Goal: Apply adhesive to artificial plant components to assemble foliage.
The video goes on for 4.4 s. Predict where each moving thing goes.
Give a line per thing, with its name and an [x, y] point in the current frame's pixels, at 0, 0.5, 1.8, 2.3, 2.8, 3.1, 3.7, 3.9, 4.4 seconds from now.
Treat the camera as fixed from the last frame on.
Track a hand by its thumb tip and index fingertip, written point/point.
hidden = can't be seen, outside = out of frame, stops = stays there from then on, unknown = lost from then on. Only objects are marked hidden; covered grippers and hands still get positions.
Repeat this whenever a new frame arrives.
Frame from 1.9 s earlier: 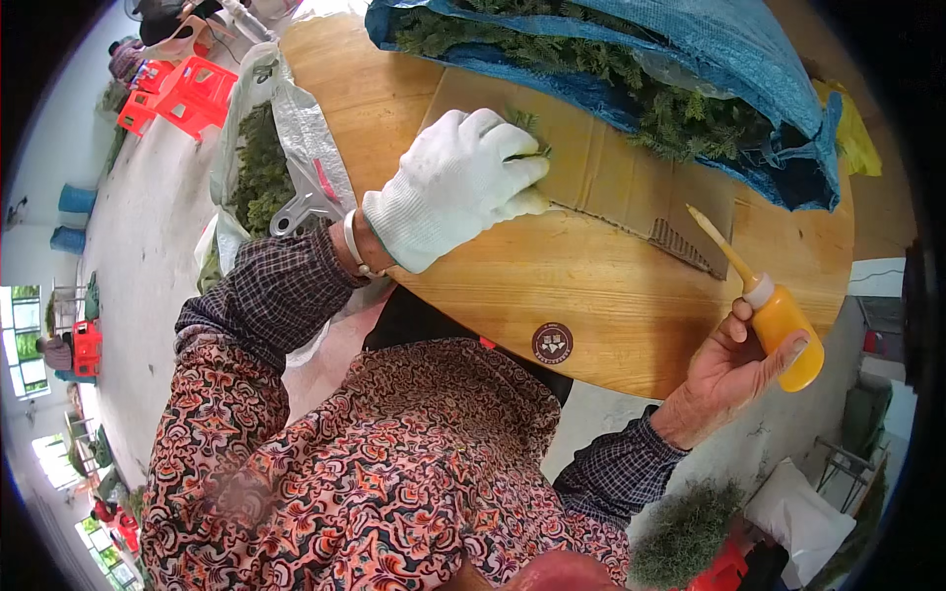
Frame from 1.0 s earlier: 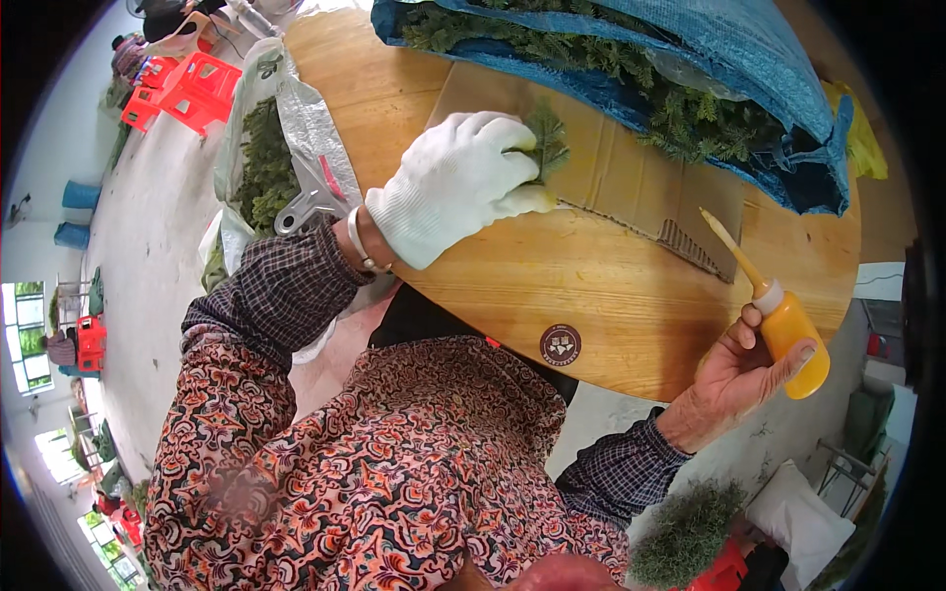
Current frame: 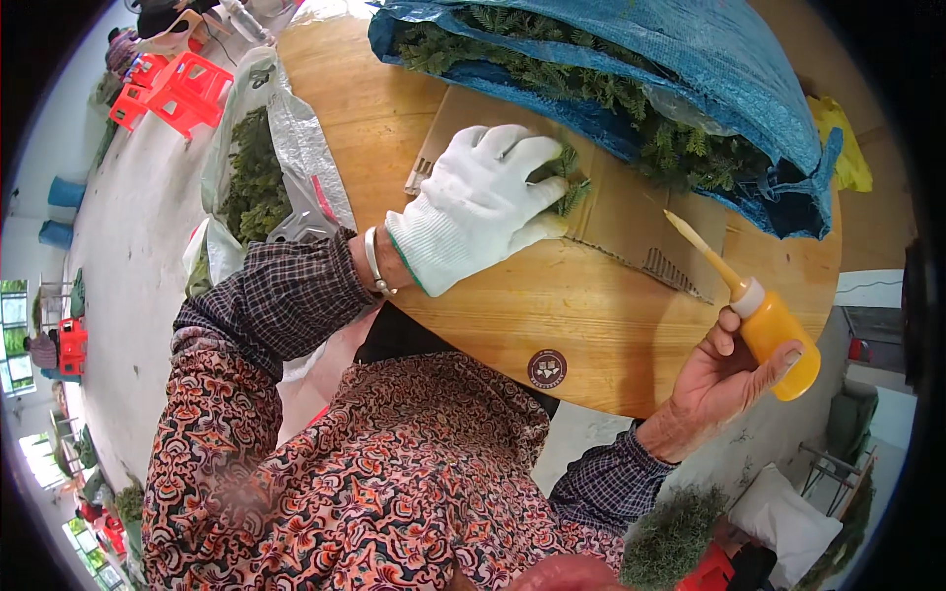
yellow glue squeeze bottle: [770, 337] [754, 331] [719, 275] [721, 292] [723, 308] [725, 317] [723, 331] [722, 337] [719, 349]
small green fir sprig: [566, 174] [567, 173] [586, 183] stops
left hand: [550, 218]/[560, 184] [548, 227]/[574, 198] [544, 234]/[557, 200] [551, 241]/[566, 208] [555, 243]/[573, 212] unknown
right hand: [793, 355]/[770, 307] [780, 350]/[757, 305] [727, 271]/[721, 247] [724, 290]/[728, 266] [726, 306]/[728, 281] [727, 317]/[731, 288] [722, 328]/[726, 298] [722, 335]/[728, 303] [718, 350]/[726, 318]

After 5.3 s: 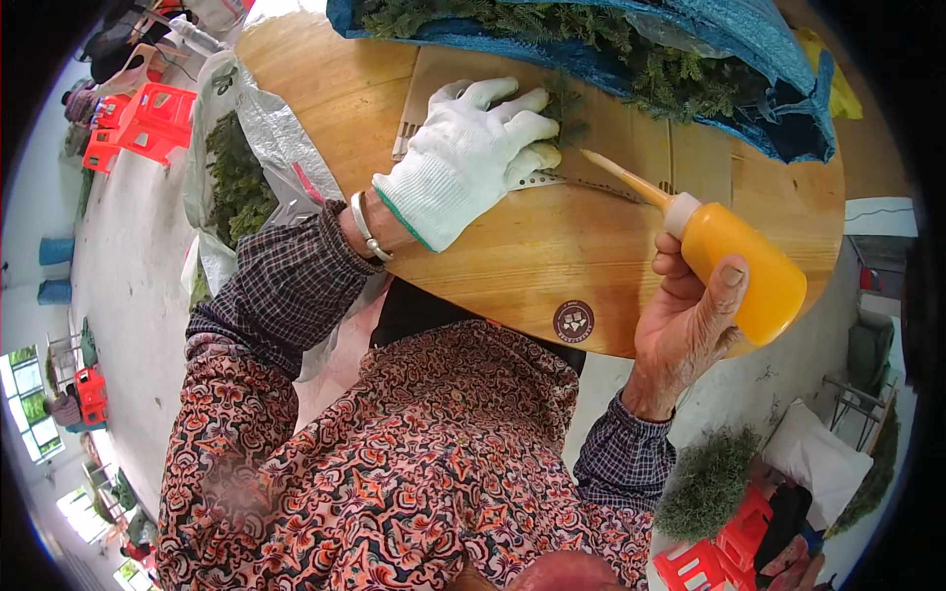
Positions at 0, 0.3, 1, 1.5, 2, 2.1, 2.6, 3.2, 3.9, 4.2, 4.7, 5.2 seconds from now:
yellow glue squeeze bottle: [735, 264] [731, 274] [726, 288] [722, 298] [713, 302] [722, 302] [781, 317] [774, 319] [769, 321] [770, 318] [771, 319] [775, 303]
small green fir sprig: [565, 111] [565, 111] [565, 111] [565, 111] [565, 111] [565, 102] [487, 55] hidden hidden hidden hidden hidden
long green fir sprig: hidden hidden hidden hidden hidden hidden hidden hidden [400, 18] [475, 24] [527, 125] [571, 138]

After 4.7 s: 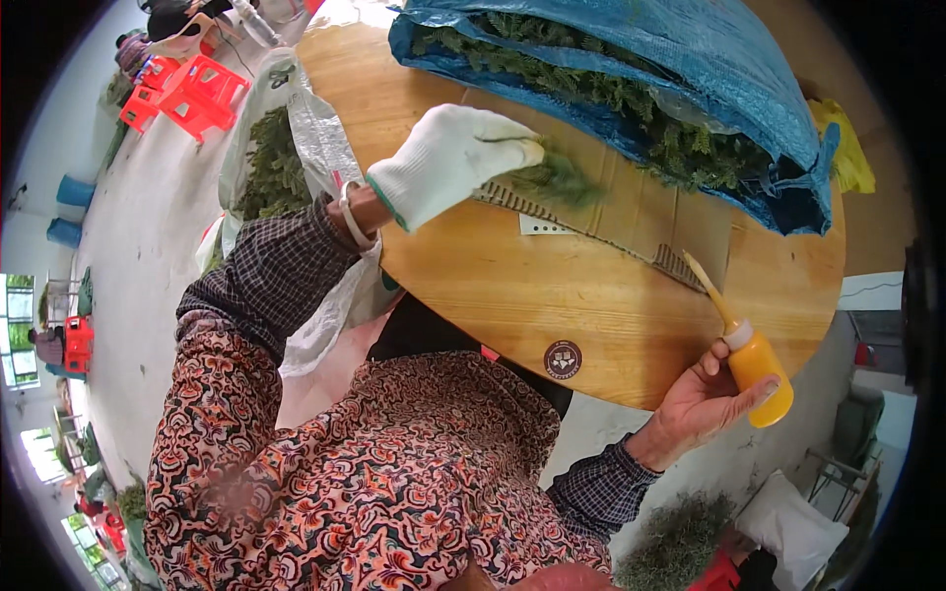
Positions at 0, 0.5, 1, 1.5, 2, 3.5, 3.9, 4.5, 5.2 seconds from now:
yellow glue squeeze bottle: [757, 374] [762, 358] [702, 301] [703, 293] [716, 292] [694, 287] [727, 317] [777, 347] [753, 367]
long green fir sprig: [550, 174] [586, 189] [624, 241] [613, 270] [606, 262] hidden [582, 233] [623, 260] [623, 260]
bushy green fir sprig: hidden hidden [636, 252] [640, 263] [643, 266] [620, 289] [654, 293] [712, 264] [712, 264]
left hand: [533, 167]/[537, 154] [551, 169]/[563, 152] [585, 236]/[614, 212] [564, 285]/[597, 261] [592, 212]/[603, 198] [635, 259]/[661, 238] [602, 208]/[621, 183] [637, 226]/[665, 213] [574, 235]/[602, 220]
right hand: [778, 385]/[759, 349] [788, 385]/[762, 329] [740, 319]/[693, 260] [734, 307]/[700, 266] [747, 301]/[701, 258] [729, 297]/[687, 267] [755, 335]/[730, 295] [792, 354]/[771, 313] [776, 384]/[754, 338]

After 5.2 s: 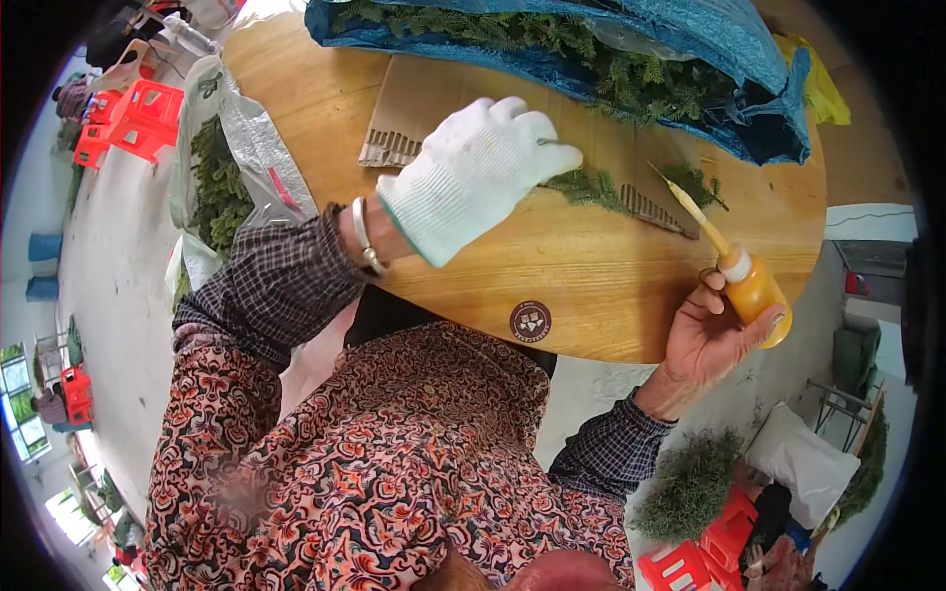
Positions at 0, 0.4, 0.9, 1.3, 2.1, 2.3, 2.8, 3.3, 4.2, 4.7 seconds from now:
yellow glue squeeze bottle: [752, 297] [748, 309] [746, 305] [732, 290] [733, 287] [735, 290] [733, 300] [738, 307] [743, 326] [745, 333]
left hand: [531, 173]/[560, 152] [549, 198]/[582, 157] [550, 257]/[572, 192] [545, 254]/[570, 187] [555, 259]/[571, 203] [548, 261]/[570, 201] [554, 261]/[571, 206] [553, 261]/[575, 203] [553, 263]/[573, 206] [562, 275]/[600, 215]
right hand: [780, 315]/[749, 265] [774, 331]/[746, 278] [772, 326]/[744, 275] [754, 305]/[731, 265] [746, 292]/[735, 262] [746, 296]/[735, 267] [747, 302]/[733, 273] [750, 312]/[738, 281] [756, 329]/[741, 298] [759, 338]/[747, 302]

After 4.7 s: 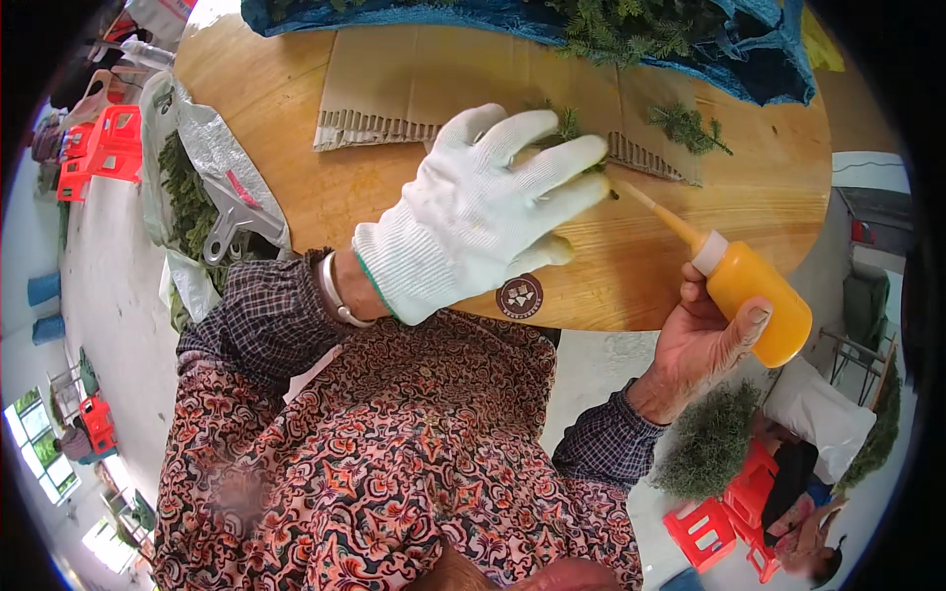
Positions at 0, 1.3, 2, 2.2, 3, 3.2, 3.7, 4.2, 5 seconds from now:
yellow glue squeeze bottle: [751, 297] [759, 319] [769, 310] [799, 285] [822, 237] [842, 261] [758, 219] [779, 241] [780, 248]
long green fir sprig: [576, 143] [576, 143] [559, 122] [650, 115] hidden hidden hidden hidden hidden
right hand: [766, 304]/[752, 263] [773, 330]/[761, 280] [790, 323]/[767, 277] [811, 288]/[780, 241] [842, 255]/[810, 199] [863, 284]/[838, 218] [769, 216]/[757, 194] [775, 206]/[776, 203] [770, 197]/[780, 206]

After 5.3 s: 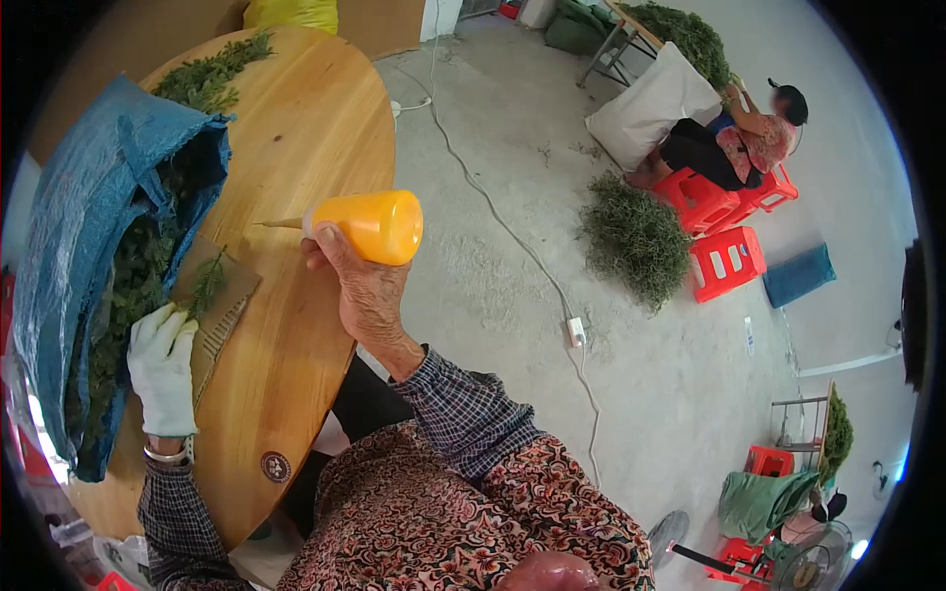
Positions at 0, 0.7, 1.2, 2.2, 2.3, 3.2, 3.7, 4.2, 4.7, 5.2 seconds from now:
yellow glue squeeze bottle: [362, 228] [366, 231] [356, 238] [350, 244] [353, 244] [352, 243] [388, 227] [380, 217] [377, 214] [372, 211]
thin green fir sprig: hidden hidden hidden hidden hidden hidden [190, 337] [192, 326] [188, 305] [190, 308]
left hand: [188, 338]/[185, 322] [192, 365]/[192, 348] [186, 357]/[183, 339] [185, 358]/[182, 343] [185, 358]/[182, 343] [189, 357]/[184, 342] [203, 334]/[194, 322] [203, 339]/[193, 324] [213, 334]/[198, 310] [191, 343]/[193, 324]
right hand: [321, 239]/[337, 217] [330, 240]/[343, 219] [322, 248]/[333, 232] [317, 257]/[328, 238] [321, 256]/[331, 235] [324, 254]/[337, 230] [375, 217]/[360, 214] [370, 205]/[360, 202] [379, 201]/[358, 202] [370, 198]/[352, 198]

